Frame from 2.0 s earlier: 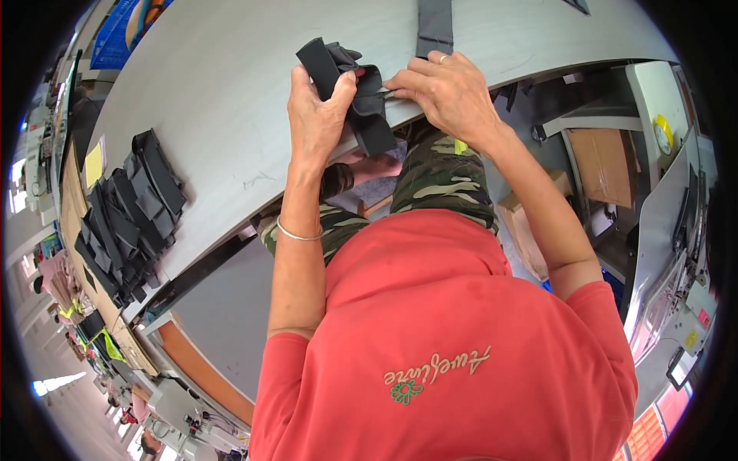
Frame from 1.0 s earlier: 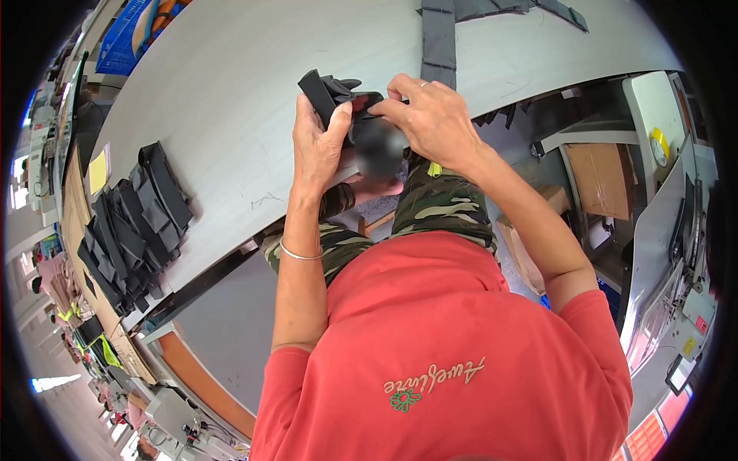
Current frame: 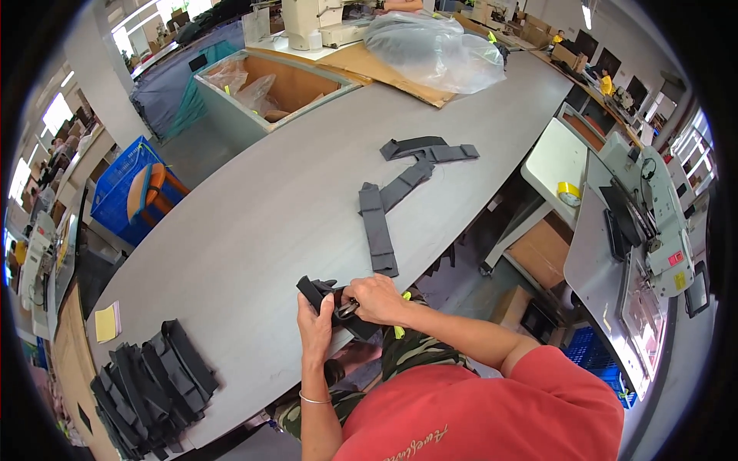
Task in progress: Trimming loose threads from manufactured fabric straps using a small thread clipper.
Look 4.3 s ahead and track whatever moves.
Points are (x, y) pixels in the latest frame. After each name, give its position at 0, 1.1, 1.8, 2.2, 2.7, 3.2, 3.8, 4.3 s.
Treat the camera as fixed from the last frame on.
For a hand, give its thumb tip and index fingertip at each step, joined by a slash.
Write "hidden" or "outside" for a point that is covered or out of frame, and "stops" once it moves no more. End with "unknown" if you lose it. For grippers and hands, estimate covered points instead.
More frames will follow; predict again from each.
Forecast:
thread clipper with yellow-green ribbon: (349, 308) (391, 280) (364, 302) (354, 307) (370, 295) (355, 297) (377, 287) (377, 296)
right hand: (354, 305)/(348, 298) (387, 287)/(384, 279) (372, 304)/(362, 294) (366, 301)/(352, 298) (374, 296)/(369, 285) (363, 305)/(352, 303) (377, 291)/(370, 283) (388, 294)/(372, 291)

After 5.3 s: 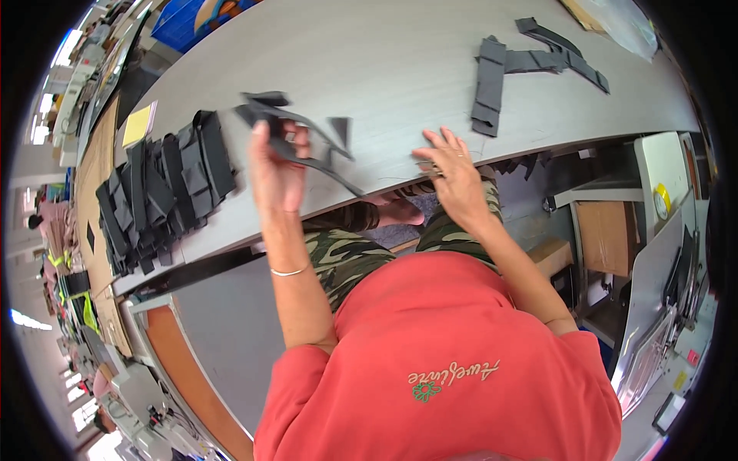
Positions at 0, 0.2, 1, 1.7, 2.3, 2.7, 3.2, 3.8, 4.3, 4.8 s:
dark gray fabric strap: (286, 134) (215, 153) (156, 185) stops
dark gray fabric strap: (489, 86) (489, 86) (489, 86) (481, 82) (426, 86) (398, 103) (362, 127) (388, 133) (390, 139) (399, 147)
thread clipper with yellow-green ribbon: (429, 172) (348, 203) (430, 130) (479, 127) (451, 134) (422, 155) (426, 126) (437, 106) (454, 102) (459, 91)
left hand: (254, 125)/(276, 120) (181, 162)/(197, 148) (139, 179)/(123, 181) (324, 147)/(325, 127) (383, 134)/(386, 119) (389, 107)/(406, 112) (326, 108)/(375, 106) (356, 112)/(401, 124) (357, 116)/(404, 132) (369, 122)/(409, 145)
right hand: (433, 170)/(420, 153) (358, 204)/(341, 197) (422, 134)/(411, 124) (476, 125)/(483, 96) (449, 137)/(445, 102) (411, 159)/(408, 119) (420, 139)/(412, 113) (435, 108)/(429, 97) (447, 105)/(441, 89) (458, 94)/(452, 81)

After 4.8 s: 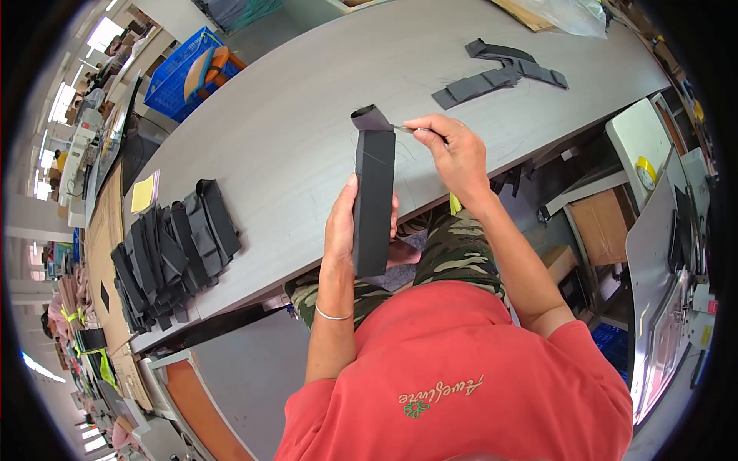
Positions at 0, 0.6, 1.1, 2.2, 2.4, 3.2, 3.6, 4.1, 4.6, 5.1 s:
dark gray fabric strap: (374, 194) (373, 195) (385, 200) (329, 153) (339, 160) (344, 163) (349, 164) (329, 172) (352, 168) (350, 175)
thread clipper with yellow-green ribbon: (420, 131) (418, 142) (420, 138) (420, 171) (403, 155) (398, 166) (400, 158) (412, 165) (409, 164) (404, 191)
left hand: (346, 175)/(384, 189) (347, 176)/(384, 193) (359, 181)/(392, 196) (348, 167)/(344, 132) (353, 174)/(355, 142) (360, 185)/(365, 156) (367, 190)/(372, 183) (348, 198)/(353, 166) (373, 196)/(368, 178) (374, 198)/(368, 182)
right hand: (419, 134)/(412, 123) (418, 144)/(413, 133) (406, 140)/(403, 109) (402, 181)/(395, 163) (399, 164)/(389, 145) (394, 172)/(384, 157) (397, 172)/(374, 160) (402, 170)/(390, 140) (404, 174)/(395, 158) (389, 199)/(375, 178)

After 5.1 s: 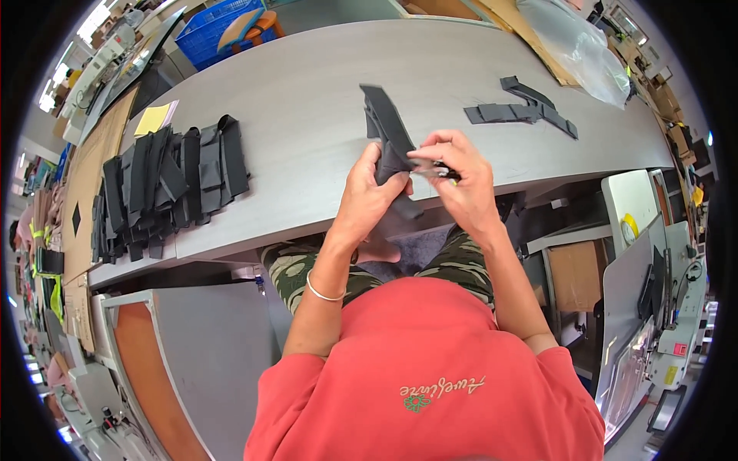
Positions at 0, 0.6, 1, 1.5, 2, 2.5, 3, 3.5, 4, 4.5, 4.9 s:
dark gray fabric strap: (391, 144) (442, 167) (423, 155) (402, 161) (409, 157) (402, 162) (402, 165) (411, 159) (409, 168) (413, 157) (397, 150)
thread clipper with yellow-green ribbon: (436, 171) (497, 131) (496, 152) (438, 170) (453, 152) (438, 161) (430, 158) (446, 151) (423, 160) (459, 166) (424, 201)
left hand: (401, 173)/(399, 158) (429, 186)/(425, 171) (420, 166)/(415, 147) (400, 164)/(397, 150) (406, 158)/(405, 148) (404, 177)/(399, 159) (407, 171)/(405, 161) (409, 172)/(404, 161) (412, 173)/(402, 175) (397, 171)/(388, 164) (400, 174)/(380, 146)
right hand: (419, 175)/(414, 152) (475, 128)/(471, 140) (477, 149)/(479, 124) (437, 174)/(435, 161) (439, 161)/(444, 143) (419, 156)/(417, 152) (425, 164)/(425, 152) (437, 155)/(437, 146) (429, 162)/(426, 151) (435, 163)/(438, 147) (426, 187)/(414, 172)

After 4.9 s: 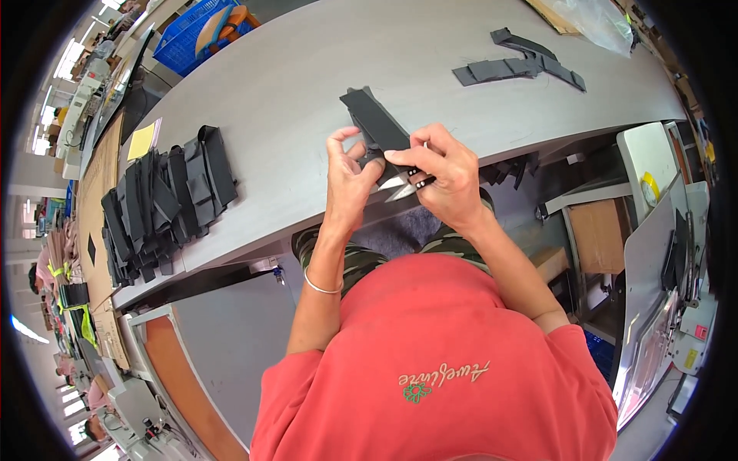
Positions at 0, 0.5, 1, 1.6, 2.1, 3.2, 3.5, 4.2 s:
dark gray fabric strap: (378, 131) (359, 131) (368, 126) (379, 120) (350, 118) (352, 118) (351, 117) (361, 124)
thread clipper with yellow-green ribbon: (414, 184) (434, 157) (421, 192) (425, 144) (427, 156) (428, 150) (430, 153) (437, 153)
left hand: (386, 157)/(362, 129) (348, 138)/(339, 133) (351, 137)/(355, 131) (392, 145)/(386, 132) (364, 130)/(361, 124) (356, 129)/(356, 124) (356, 131)/(356, 126) (360, 135)/(360, 128)
right hand: (415, 167)/(397, 155) (408, 171)/(397, 134) (417, 183)/(396, 175) (404, 145)/(405, 135) (420, 165)/(420, 147) (420, 155)/(413, 145) (424, 157)/(417, 150) (429, 157)/(427, 146)

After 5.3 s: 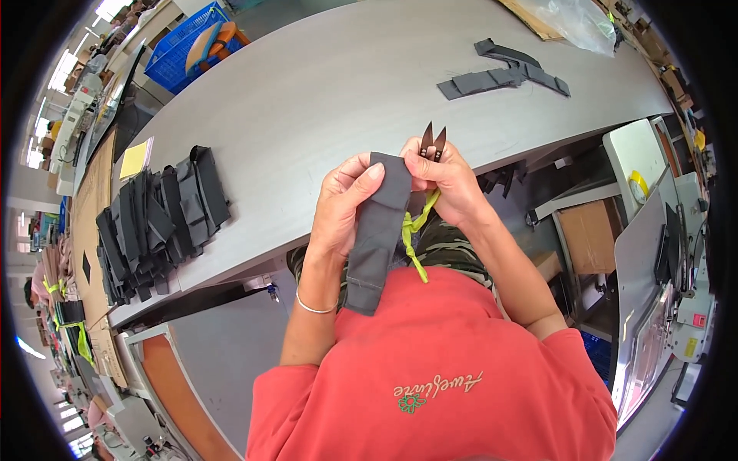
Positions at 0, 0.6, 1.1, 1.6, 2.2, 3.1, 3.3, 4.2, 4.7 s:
dark gray fabric strap: (378, 228) (378, 231) (375, 235) (380, 238) (374, 231) (373, 232) (373, 231) (399, 233) (397, 223)
thread clipper with yellow-green ribbon: (431, 148) (405, 155) (406, 165) (406, 165) (424, 162) (417, 160) (415, 158) (413, 174) (424, 146)
left hand: (377, 166)/(386, 167) (380, 170)/(383, 167) (385, 175)/(388, 169) (388, 177)/(391, 172) (365, 164)/(368, 161) (363, 166)/(366, 163) (361, 164)/(364, 161) (365, 170)/(376, 161) (373, 154)/(376, 172)
right hand: (404, 151)/(406, 166) (418, 154)/(406, 143) (419, 161)/(408, 155) (415, 162)/(408, 159) (425, 165)/(417, 154) (417, 164)/(411, 155) (414, 163)/(408, 153) (393, 173)/(393, 164) (410, 158)/(410, 132)

